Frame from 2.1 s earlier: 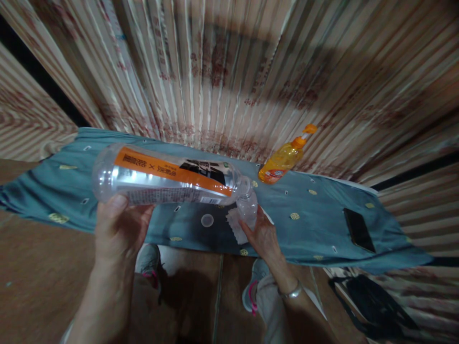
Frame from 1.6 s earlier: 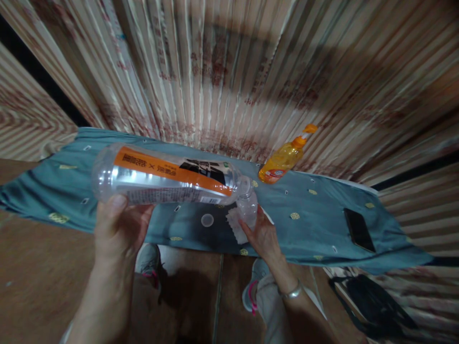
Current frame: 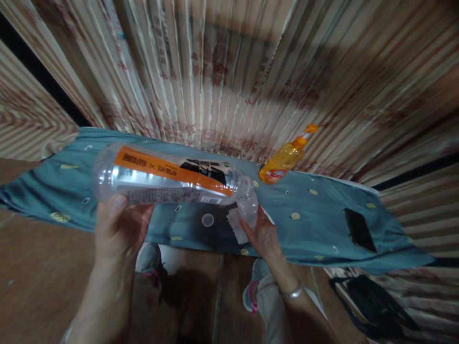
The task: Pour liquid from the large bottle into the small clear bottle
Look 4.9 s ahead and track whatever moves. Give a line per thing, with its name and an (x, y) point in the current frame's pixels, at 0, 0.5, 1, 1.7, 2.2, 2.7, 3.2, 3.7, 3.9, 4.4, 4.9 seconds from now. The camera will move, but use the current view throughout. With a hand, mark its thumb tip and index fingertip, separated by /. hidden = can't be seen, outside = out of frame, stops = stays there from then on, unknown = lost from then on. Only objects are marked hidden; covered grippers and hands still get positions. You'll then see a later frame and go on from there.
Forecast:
large clear bottle with orange and silver label: (169, 178) (169, 177) (169, 178) (168, 178) (168, 178) (169, 178) (170, 178) (172, 178) (173, 177) (174, 178) (178, 171)
left hand: (133, 190)/(115, 153) (131, 190)/(117, 153) (131, 191)/(116, 155) (129, 193)/(113, 154) (131, 193)/(114, 152) (130, 192)/(113, 153) (130, 192)/(122, 162) (131, 192)/(128, 167) (132, 191)/(128, 162) (135, 188)/(132, 160) (139, 179)/(141, 160)

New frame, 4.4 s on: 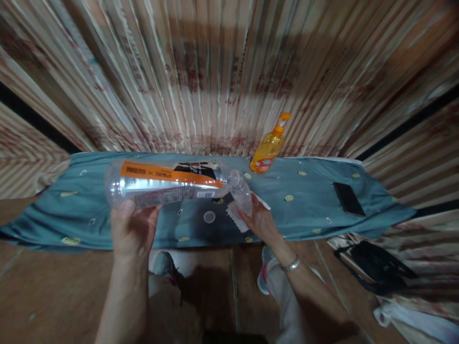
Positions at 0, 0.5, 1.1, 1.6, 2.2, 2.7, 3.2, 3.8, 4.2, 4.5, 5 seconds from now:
large clear bottle with orange and silver label: (170, 183) (172, 176) (175, 174) (174, 174) (173, 173) stops
left hand: (138, 196)/(130, 175) (140, 188)/(138, 173) (139, 185)/(141, 172) (140, 182)/(146, 172) (141, 180)/(145, 165) (134, 180)/(144, 163) (135, 180)/(145, 163) (134, 180)/(141, 163) (136, 180)/(144, 163) (137, 180)/(142, 163) (136, 181)/(143, 171)

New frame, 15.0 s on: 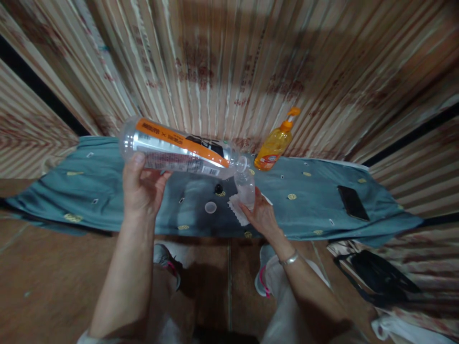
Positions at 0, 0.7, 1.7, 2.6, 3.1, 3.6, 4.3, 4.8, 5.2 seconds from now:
left hand: (145, 153)/(151, 150) (144, 154)/(147, 149) (145, 153)/(149, 150) (145, 154)/(150, 148) (147, 158)/(146, 143) (153, 161)/(144, 141) stops

